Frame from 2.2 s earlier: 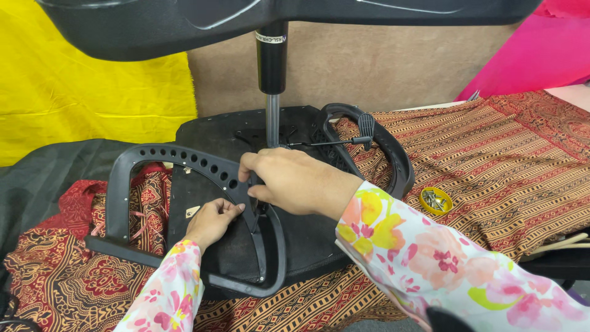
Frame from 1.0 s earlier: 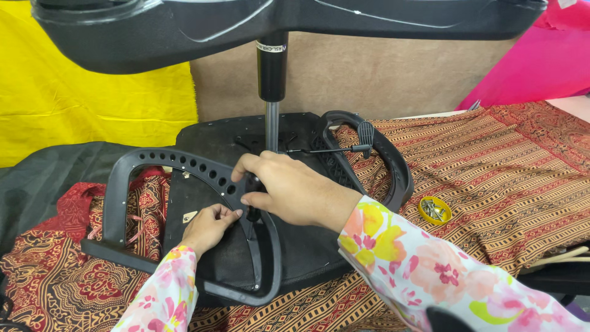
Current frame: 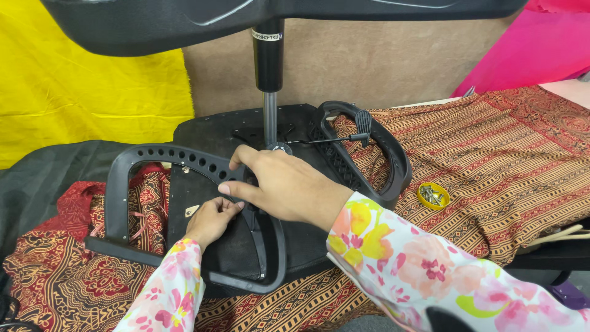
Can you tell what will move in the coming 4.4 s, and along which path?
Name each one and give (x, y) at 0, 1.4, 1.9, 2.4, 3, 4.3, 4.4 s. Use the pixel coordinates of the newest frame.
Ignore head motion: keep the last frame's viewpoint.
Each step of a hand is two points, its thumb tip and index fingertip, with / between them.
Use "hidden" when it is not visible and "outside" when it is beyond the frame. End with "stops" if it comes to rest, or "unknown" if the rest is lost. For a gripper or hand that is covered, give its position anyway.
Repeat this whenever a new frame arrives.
black-handled screwdriver: (252, 184) (262, 179) (274, 192) (273, 203) (269, 212) stops
left hand: (242, 205)/(230, 217) (245, 231)/(244, 226) stops
right hand: (228, 190)/(240, 169) (274, 172)/(288, 167) (299, 187)/(297, 189) (297, 197)/(295, 200) (288, 212)/(289, 203) (286, 218)/(284, 208) (287, 218)/(284, 209)

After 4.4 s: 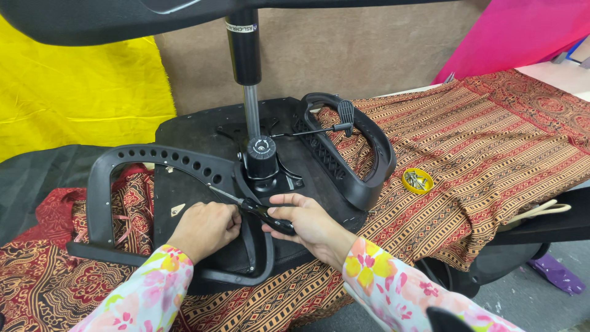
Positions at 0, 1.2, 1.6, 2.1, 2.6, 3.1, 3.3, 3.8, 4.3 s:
black-handled screwdriver: (254, 207) (249, 210) (250, 211) (246, 212) (246, 211) (250, 204) (251, 199) (247, 198) (243, 202)
left hand: (236, 228)/(233, 224) (242, 222)/(232, 224) (241, 227)/(235, 223) (243, 226)/(232, 221) (242, 229)/(235, 220) (238, 228)/(231, 224) (230, 228)/(230, 222) (238, 234)/(230, 226) (247, 223)/(231, 225)
right hand: (273, 211)/(270, 202) (267, 216)/(265, 205) (267, 216)/(264, 207) (265, 217)/(263, 209) (264, 217)/(262, 211) (272, 204)/(263, 200) (264, 208)/(262, 193) (251, 235)/(248, 203) (252, 238)/(247, 207)

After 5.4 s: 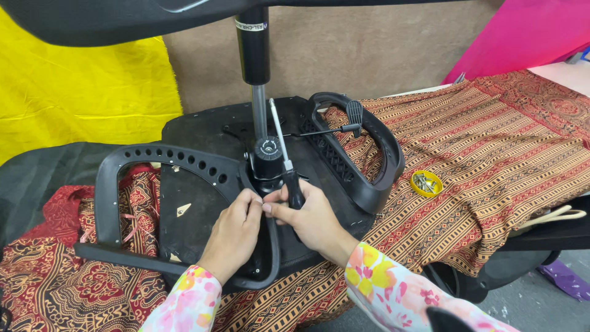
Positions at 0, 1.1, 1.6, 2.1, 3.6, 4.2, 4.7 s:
black-handled screwdriver: (289, 169) (448, 188) (449, 203) (455, 179) (195, 153) stops
left hand: (256, 197)/(257, 206) (373, 204)/(372, 203) (376, 212)/(375, 207) (371, 218)/(370, 213) (228, 199)/(207, 192) stops
right hand: (266, 207)/(278, 200) (417, 202)/(431, 202) (424, 220)/(434, 217) (435, 186)/(435, 191) (187, 148)/(190, 126) (182, 145)/(183, 122) (183, 147)/(181, 124)

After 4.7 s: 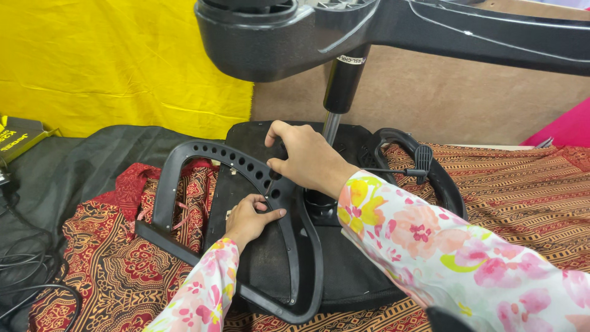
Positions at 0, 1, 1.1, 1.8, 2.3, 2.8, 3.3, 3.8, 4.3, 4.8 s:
right hand: (270, 165)/(273, 143) (268, 165)/(273, 144) (268, 166)/(273, 144) (269, 165)/(272, 142) (270, 171)/(269, 150) (266, 169)/(273, 154) (260, 169)/(277, 145) (270, 174)/(255, 157) (278, 166)/(260, 154) (282, 170)/(268, 155)

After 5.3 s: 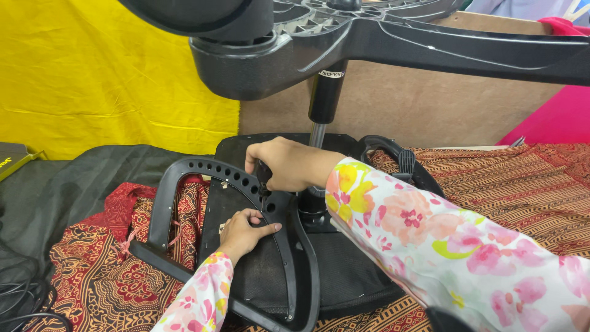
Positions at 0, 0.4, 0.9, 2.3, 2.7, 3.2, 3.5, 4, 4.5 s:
right hand: (270, 186)/(255, 170) (257, 171)/(260, 164) (264, 167)/(273, 157) (274, 184)/(259, 171) (265, 174)/(267, 169) (262, 174)/(268, 166) (267, 192)/(257, 169) (275, 190)/(260, 176) (273, 199)/(259, 185)

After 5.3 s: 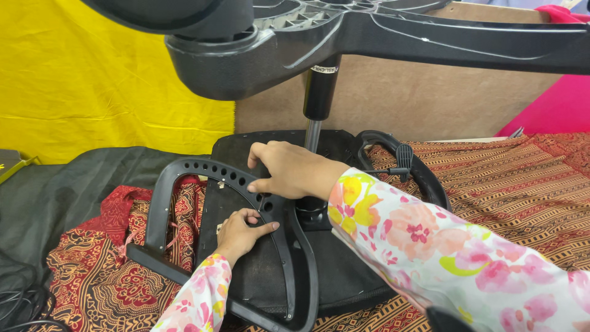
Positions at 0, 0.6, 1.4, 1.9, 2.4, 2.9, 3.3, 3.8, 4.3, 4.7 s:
black-handled screwdriver: (264, 194) (266, 192) (268, 188) (270, 189) (270, 192) (266, 192) (263, 185) (269, 185) (274, 187) (274, 189)
right hand: (255, 189)/(256, 165) (250, 180)/(257, 155) (266, 185)/(262, 171) (262, 177)/(264, 167) (262, 177)/(269, 168) (255, 183)/(266, 163) (263, 199)/(251, 181) (272, 182)/(265, 163) (274, 188)/(266, 170) (268, 176)/(280, 168)

